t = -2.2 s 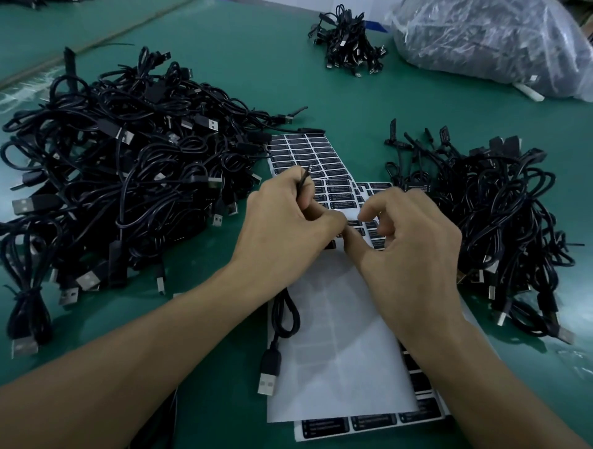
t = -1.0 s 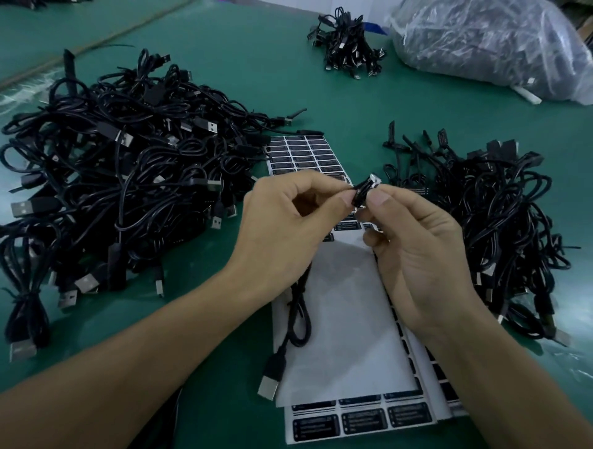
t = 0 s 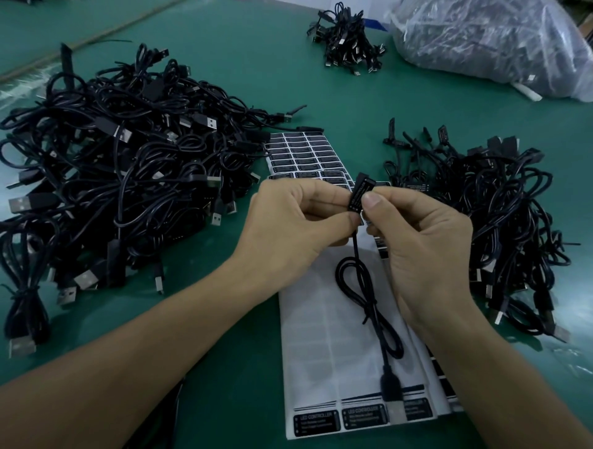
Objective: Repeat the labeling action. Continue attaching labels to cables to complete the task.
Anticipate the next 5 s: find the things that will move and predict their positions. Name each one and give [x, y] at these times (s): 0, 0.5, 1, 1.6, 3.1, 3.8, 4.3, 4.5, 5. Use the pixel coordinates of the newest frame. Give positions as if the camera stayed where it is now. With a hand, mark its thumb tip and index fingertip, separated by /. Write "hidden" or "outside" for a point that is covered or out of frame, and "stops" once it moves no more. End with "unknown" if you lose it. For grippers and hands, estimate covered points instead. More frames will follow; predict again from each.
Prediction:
black USB cable: [368, 296] [368, 296] [372, 298] [369, 304] [353, 201] [419, 227] hidden hidden hidden
small black label sticker: [361, 193] [362, 194] [362, 192] [359, 194] [285, 152] hidden hidden hidden hidden
left hand: [358, 220]/[361, 204] [356, 222]/[361, 206] [359, 218]/[360, 209] [352, 219]/[355, 215] [240, 107]/[274, 155] [226, 176]/[215, 148] [234, 136]/[242, 132] [227, 151]/[222, 115] [243, 155]/[215, 138]
right hand: [363, 196]/[363, 191] [364, 194]/[365, 190] [365, 194]/[365, 188] [356, 202]/[361, 199] [351, 213]/[357, 176] [385, 200]/[380, 186] [347, 229]/[334, 228] stops

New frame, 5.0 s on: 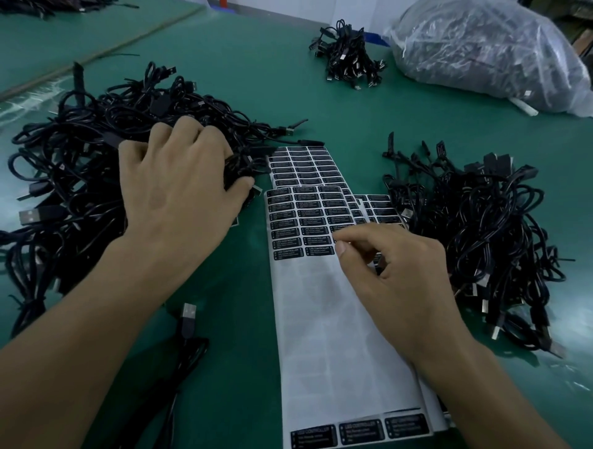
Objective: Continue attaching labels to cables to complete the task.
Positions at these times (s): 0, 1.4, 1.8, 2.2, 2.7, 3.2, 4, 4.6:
black USB cable: hidden [292, 203] [303, 213] [315, 224] [346, 247] [347, 228] [371, 212] [348, 246]
partly used label sheet: [330, 293] [338, 286] stops
left hand: [245, 169]/[219, 152] [331, 173]/[315, 171] unknown
right hand: [345, 242]/[332, 243] [317, 257]/[348, 210] [327, 260]/[343, 205] [308, 261]/[342, 209] [363, 213]/[352, 235] [374, 209]/[368, 221] [388, 201]/[400, 213] [369, 210]/[347, 228]

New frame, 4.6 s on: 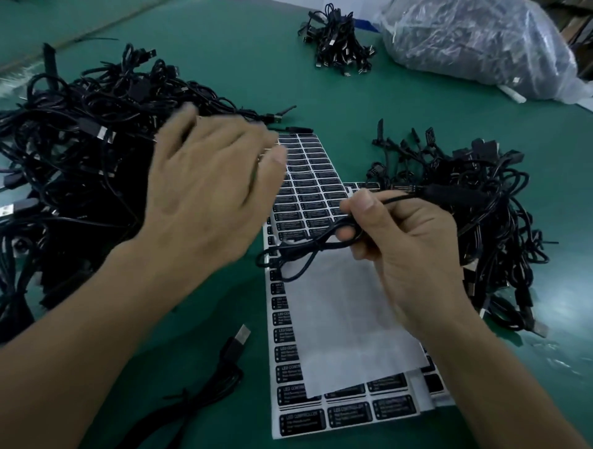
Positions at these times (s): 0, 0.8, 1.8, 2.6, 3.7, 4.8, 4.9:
black USB cable: [338, 231] [328, 204] [308, 197] [308, 199] [308, 196] [283, 182] [284, 183]
partly used label sheet: [331, 273] [331, 273] [341, 280] [341, 280] [334, 272] [328, 278] [330, 277]
small black label sticker: hidden hidden [342, 212] [351, 216] [351, 212] [330, 225] [333, 225]
left hand: [274, 143]/[269, 158] [343, 188]/[335, 216] [346, 237]/[316, 212] [351, 240]/[316, 215] [331, 232]/[299, 218] [315, 211]/[283, 197] [317, 213]/[285, 196]
right hand: [358, 194]/[336, 213] [357, 196]/[335, 198] [338, 231]/[358, 194] [346, 235]/[355, 218] [344, 226]/[354, 215] [328, 244]/[345, 217] [319, 242]/[340, 232]

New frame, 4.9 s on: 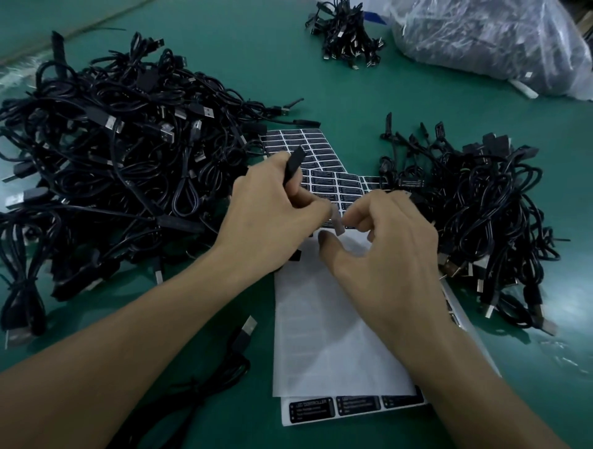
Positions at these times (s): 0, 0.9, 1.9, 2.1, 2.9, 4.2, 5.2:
black USB cable: [289, 178] [297, 217] [301, 269] [301, 269] [301, 270] [303, 272] [296, 266]
small black label sticker: [337, 221] [362, 183] [349, 194] [348, 196] [345, 195] [348, 194] [340, 181]
left hand: [322, 209]/[290, 191] [324, 159]/[338, 178] [344, 223]/[356, 208] [346, 226]/[359, 211] [350, 225]/[354, 211] [343, 214]/[343, 214] [348, 195]/[350, 188]
right hand: [323, 237]/[345, 228] [361, 194]/[358, 205] [353, 198]/[348, 202] [353, 199]/[347, 204] [350, 197]/[347, 200] [347, 203]/[348, 207] [370, 174]/[356, 174]

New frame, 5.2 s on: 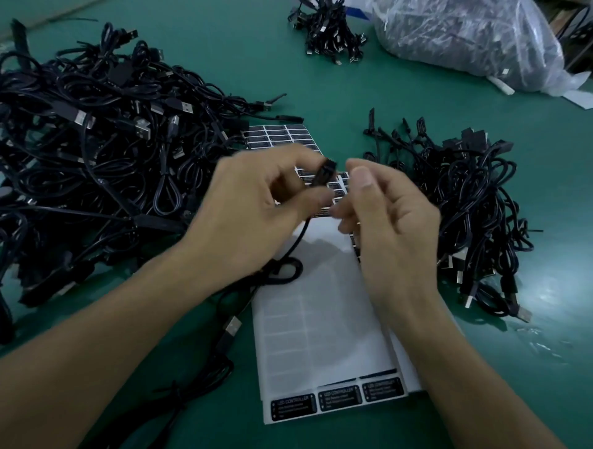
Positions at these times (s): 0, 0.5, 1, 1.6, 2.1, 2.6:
black USB cable: [281, 262] [325, 217] [394, 158] hidden hidden hidden
partly used label sheet: [312, 264] [312, 264] [312, 264] [312, 264] [299, 230] [300, 230]
small black label sticker: [323, 175] [254, 136] [329, 71] hidden hidden hidden
black USB cable: hidden [270, 245] [270, 245] [270, 249] [225, 155] [242, 178]
left hand: [331, 189]/[333, 183] [246, 100]/[258, 136] [208, 97]/[254, 137] [293, 271]/[287, 240] [222, 156]/[230, 144] [244, 167]/[242, 169]
right hand: [352, 168]/[339, 168] [303, 206]/[314, 217] [414, 156]/[418, 115] [383, 190]/[396, 141] [332, 208]/[373, 155] [314, 226]/[334, 177]

